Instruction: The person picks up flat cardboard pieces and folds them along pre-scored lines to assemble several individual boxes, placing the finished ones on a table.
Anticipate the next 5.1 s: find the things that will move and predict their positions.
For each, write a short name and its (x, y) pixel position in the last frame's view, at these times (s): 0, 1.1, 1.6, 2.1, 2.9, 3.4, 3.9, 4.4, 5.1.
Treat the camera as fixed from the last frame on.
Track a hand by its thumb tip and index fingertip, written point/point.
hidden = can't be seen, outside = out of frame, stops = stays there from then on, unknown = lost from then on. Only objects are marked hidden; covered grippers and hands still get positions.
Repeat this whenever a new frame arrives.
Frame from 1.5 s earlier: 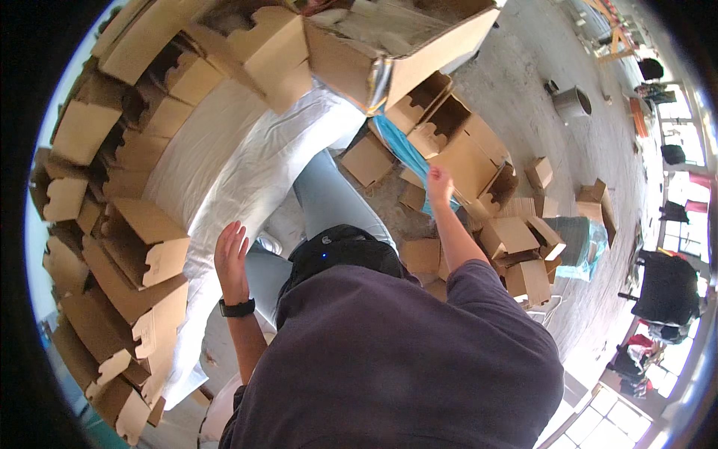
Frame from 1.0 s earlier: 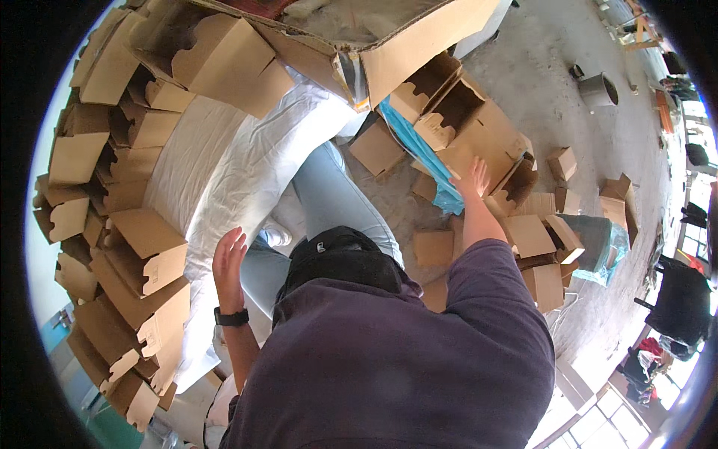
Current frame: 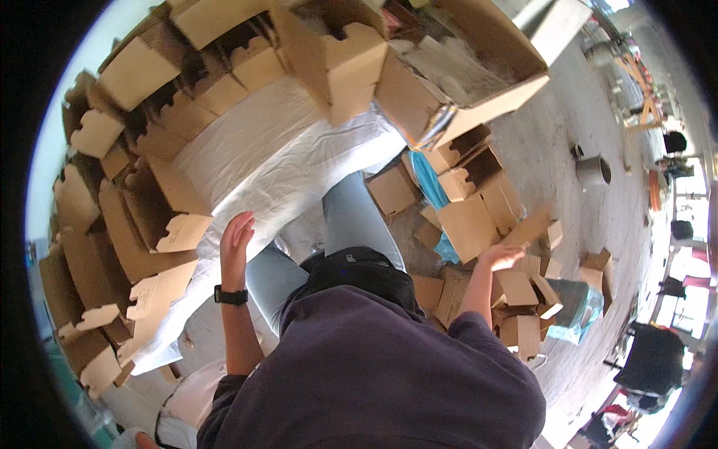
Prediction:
foldable brown cardboard box: (527, 229) (266, 168) (268, 178) (265, 180) (254, 175) (246, 169) (252, 176) (265, 190) (243, 181)
left hand: (248, 227)/(249, 214) (214, 227)/(242, 206) (257, 227)/(247, 214) (259, 229)/(236, 219) (204, 238)/(203, 218) (189, 231)/(199, 217) (197, 218)/(204, 202) (229, 223)/(216, 208) (201, 248)/(211, 227)
right hand: (516, 246)/(519, 244) (314, 185)/(286, 183) (327, 178)/(317, 155) (319, 182)/(312, 156) (310, 162)/(319, 132) (294, 129)/(294, 105) (286, 151)/(293, 98) (296, 166)/(300, 116) (349, 144)/(337, 136)

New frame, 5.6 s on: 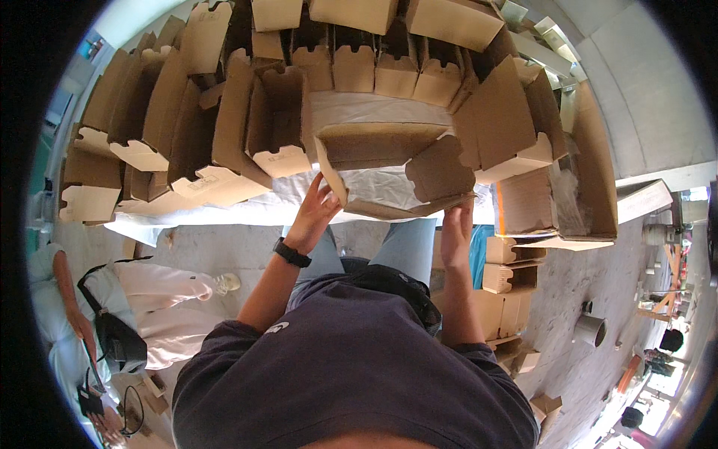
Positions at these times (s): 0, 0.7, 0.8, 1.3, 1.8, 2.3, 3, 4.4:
left hand: (335, 196)/(325, 170) (337, 151)/(314, 124) (341, 147)/(319, 121) (333, 186)/(325, 141) (332, 204)/(331, 147) (337, 195)/(324, 135) (335, 195)/(324, 136) (359, 169)/(344, 141)
right hand: (450, 207)/(460, 178) (421, 213)/(431, 185) (423, 214)/(433, 187) (434, 199)/(447, 162) (461, 191)/(447, 166) (428, 190)/(445, 153) (448, 183)/(464, 144) (455, 178)/(444, 142)

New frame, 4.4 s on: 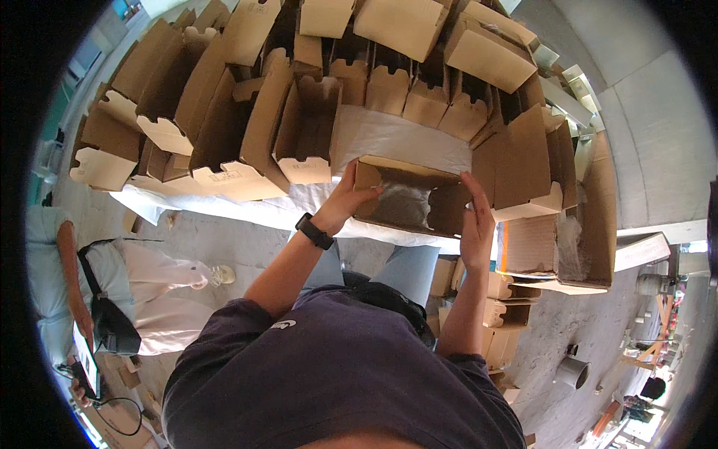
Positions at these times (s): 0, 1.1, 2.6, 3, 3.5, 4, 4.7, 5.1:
left hand: (381, 190)/(369, 160) (377, 182)/(373, 150) (368, 182)/(376, 154) (367, 182)/(381, 169) (367, 181)/(380, 172) stops
right hand: (470, 213)/(465, 178) (465, 210)/(464, 177) (468, 202)/(468, 180) (465, 207)/(463, 182) (449, 206)/(460, 183) (440, 208)/(449, 196) (454, 243)/(451, 188) (449, 237)/(454, 188)

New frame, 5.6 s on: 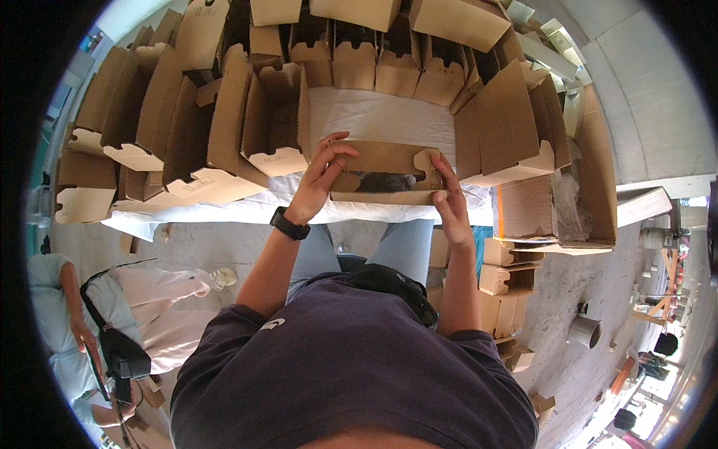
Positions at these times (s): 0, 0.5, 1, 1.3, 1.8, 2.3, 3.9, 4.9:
foldable brown cardboard box: (386, 173) (388, 174) (388, 174) (387, 170) (385, 173) (392, 115) (400, 163) (234, 147)
left hand: (341, 160)/(356, 155) (361, 179)/(358, 147) (359, 177)/(358, 147) (360, 173)/(354, 137) (354, 172)/(332, 140) (367, 207)/(356, 163) (353, 210)/(331, 157) (231, 242)/(206, 218)
right hand: (432, 197)/(435, 160) (429, 184)/(445, 157) (428, 184)/(442, 154) (429, 180)/(442, 154) (437, 178)/(437, 164) (410, 197)/(422, 171) (432, 200)/(429, 195) (383, 170)/(382, 150)

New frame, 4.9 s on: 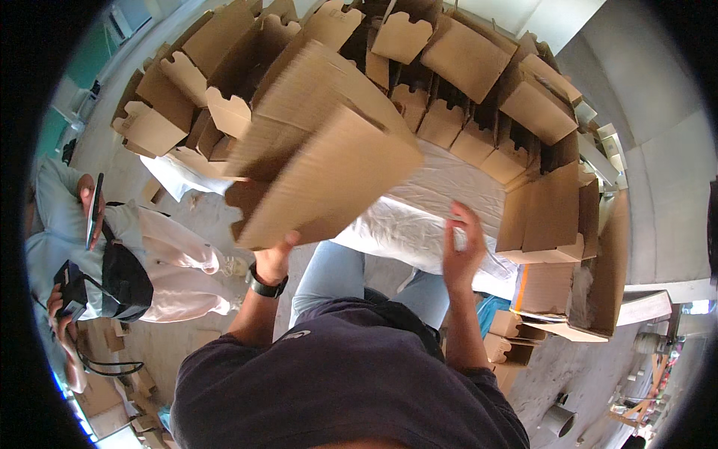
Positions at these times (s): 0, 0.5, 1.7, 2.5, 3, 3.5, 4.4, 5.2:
foldable brown cardboard box: (320, 152) (272, 90) (289, 60) (473, 242) (451, 226) (450, 232) (444, 237) (444, 234)
left hand: (291, 237)/(271, 204) (223, 177)/(214, 147) (288, 105)/(224, 86) (409, 206)/(440, 224) (400, 205)/(402, 178) (423, 239)/(430, 205) (417, 235)/(419, 193) (416, 210)/(415, 188)
right hand: (449, 224)/(455, 207) (366, 203)/(369, 167) (368, 197)/(372, 161) (530, 289)/(544, 243) (489, 259)/(490, 258) (480, 269)/(481, 253) (470, 260)/(493, 240) (477, 258)/(487, 243)

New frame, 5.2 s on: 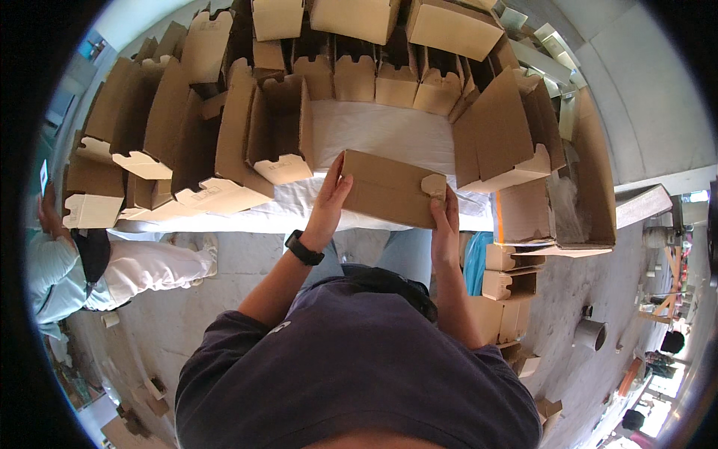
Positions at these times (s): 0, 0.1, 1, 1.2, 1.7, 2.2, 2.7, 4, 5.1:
foldable brown cardboard box: (392, 189) (392, 188) (387, 140) (390, 142) (390, 180) (396, 192) stops
left hand: (348, 176)/(343, 153) (347, 177)/(343, 154) (349, 203)/(344, 173) (350, 204)/(342, 172) (357, 196)/(335, 149) (354, 188)/(342, 151) (364, 191)/(354, 157) (356, 204)/(345, 164) (351, 187)/(344, 167)
right hand: (433, 202)/(442, 183) (434, 200)/(441, 182) (412, 217)/(419, 187) (409, 217)/(418, 186) (421, 212)/(448, 167) (458, 196)/(456, 163) (442, 198)/(441, 181) (440, 195)/(441, 182) (448, 190)/(446, 176)

